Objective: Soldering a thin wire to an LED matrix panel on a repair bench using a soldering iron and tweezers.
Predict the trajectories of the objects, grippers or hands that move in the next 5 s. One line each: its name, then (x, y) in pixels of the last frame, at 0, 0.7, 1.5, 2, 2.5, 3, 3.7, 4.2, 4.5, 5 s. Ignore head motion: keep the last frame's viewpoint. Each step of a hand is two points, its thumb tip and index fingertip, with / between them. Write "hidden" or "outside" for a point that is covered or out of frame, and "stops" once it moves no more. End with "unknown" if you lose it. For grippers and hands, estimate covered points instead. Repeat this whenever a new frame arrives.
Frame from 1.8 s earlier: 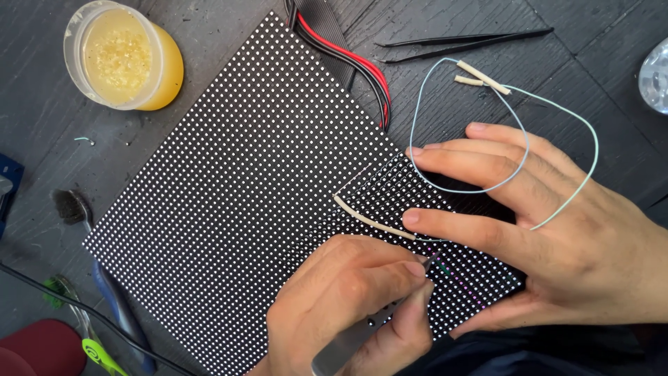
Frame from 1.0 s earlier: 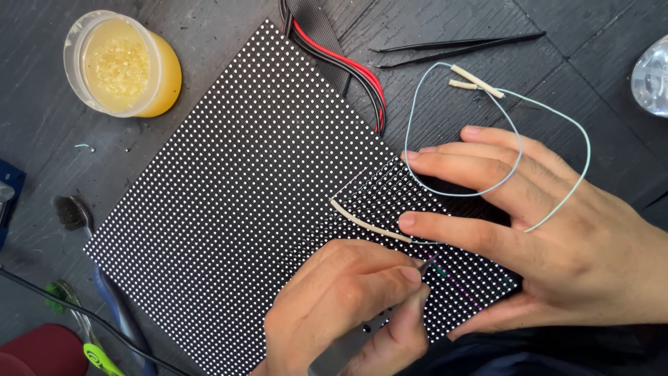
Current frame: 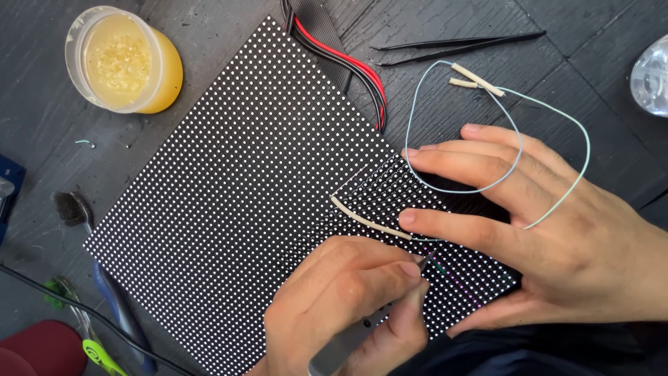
silver perforated tweezers: (367, 323) (356, 325) (351, 212) (349, 165) hidden hidden hidden (261, 205) stops
light blue wire with taped needle probes: (481, 180) (482, 180) (493, 208) (580, 285) outside outside (568, 364) outside hidden hidden
left hand: (421, 277)/(416, 281) (416, 284)/(410, 278) (364, 273)/(325, 259) (324, 300)/(333, 268) (305, 317)/(333, 331) outside unknown
right hand: (445, 336)/(409, 219) (445, 339)/(411, 219) outside/(531, 154) outside/(646, 205) outside outside (633, 268)/outside (577, 279)/(583, 271) (547, 338)/(513, 286) outside/(531, 314)

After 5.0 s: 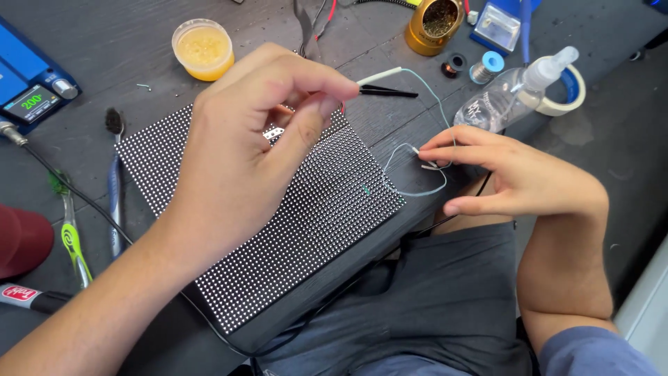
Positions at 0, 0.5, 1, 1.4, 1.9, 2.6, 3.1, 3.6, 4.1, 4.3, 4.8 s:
light blue wire with taped needle probes: (446, 122) (434, 126) (404, 178) (415, 180) (389, 151) (396, 199) (387, 185) (393, 118) (392, 122) (391, 119) (384, 119)
left hand: (322, 97)/(351, 93) (323, 132)/(360, 130) (304, 145)/(340, 156) (308, 172)/(346, 178) (329, 164)/(344, 143) (330, 152)/(342, 153) (337, 138)/(347, 137) (341, 142)/(347, 146) (342, 141)/(349, 145) (345, 144)/(348, 145) (349, 148)/(350, 148)
right hand: (450, 212)/(418, 160) (440, 136)/(419, 173) (482, 127)/(421, 159) (412, 178)/(424, 171) (456, 139)/(459, 138) (469, 120)/(486, 123) (438, 161)/(458, 155) (440, 166)/(442, 161) (414, 199)/(419, 187) (398, 192)/(413, 178) (385, 186)/(402, 168)

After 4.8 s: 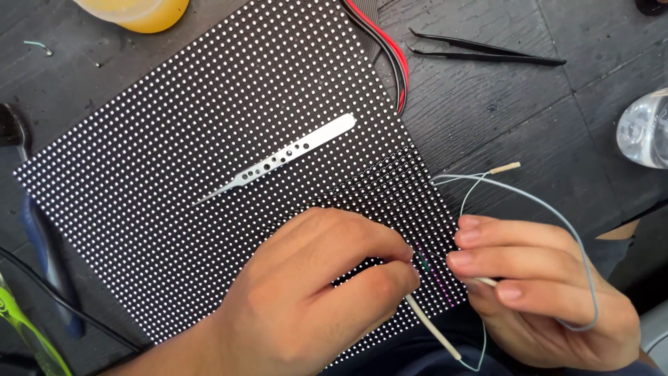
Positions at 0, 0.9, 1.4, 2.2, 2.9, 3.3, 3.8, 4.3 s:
left hand: (407, 279)/(409, 272) (407, 272)/(400, 273) (404, 270)/(399, 275) (402, 268)/(400, 286) (399, 295)/(405, 303) (408, 286)/(408, 295) (401, 283)/(402, 294) (397, 280)/(401, 298)
right hand: (460, 289)/(505, 287) (461, 274)/(493, 276) (453, 273)/(489, 280) (455, 271)/(485, 277) (461, 272)/(495, 277) (461, 272)/(495, 277) (462, 267)/(495, 277) (460, 272)/(489, 278)

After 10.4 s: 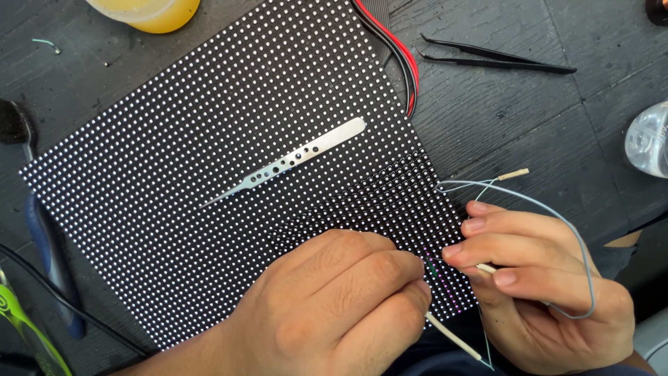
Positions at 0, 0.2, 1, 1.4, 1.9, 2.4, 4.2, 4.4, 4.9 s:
right hand: (478, 267)/(514, 278) (475, 267)/(514, 276) (474, 268)/(513, 277) (474, 268)/(513, 277) (475, 267)/(510, 277) (476, 270)/(516, 279) (473, 268)/(510, 278) (476, 267)/(516, 279) (485, 270)/(536, 274)

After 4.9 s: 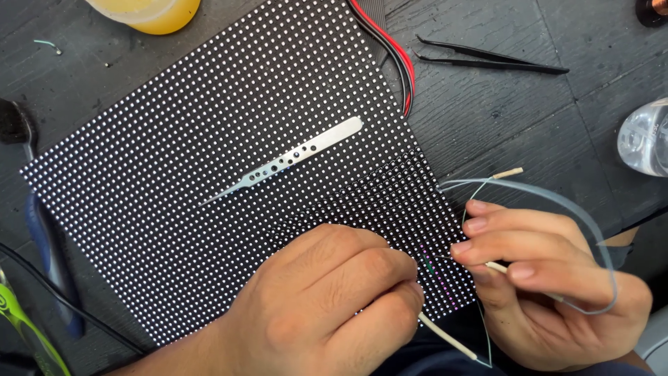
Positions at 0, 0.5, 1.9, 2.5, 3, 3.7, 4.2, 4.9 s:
light blue wire with taped needle probes: (497, 183) (499, 197) (477, 227) (481, 219) (481, 220) (483, 210) (489, 208) (495, 200)
left hand: (419, 279)/(406, 301) (425, 317)/(404, 332) (401, 291)/(395, 305) (409, 282)/(405, 297) (411, 278)/(406, 295) (405, 276)/(406, 297) (408, 274)/(409, 295) (422, 280)/(414, 298)
right hand: (482, 266)/(531, 269) (499, 274)/(522, 269) (444, 306)/(475, 317) (454, 295)/(488, 308) (454, 293)/(490, 308) (458, 296)/(487, 310) (466, 296)/(500, 307) (459, 299)/(493, 301)

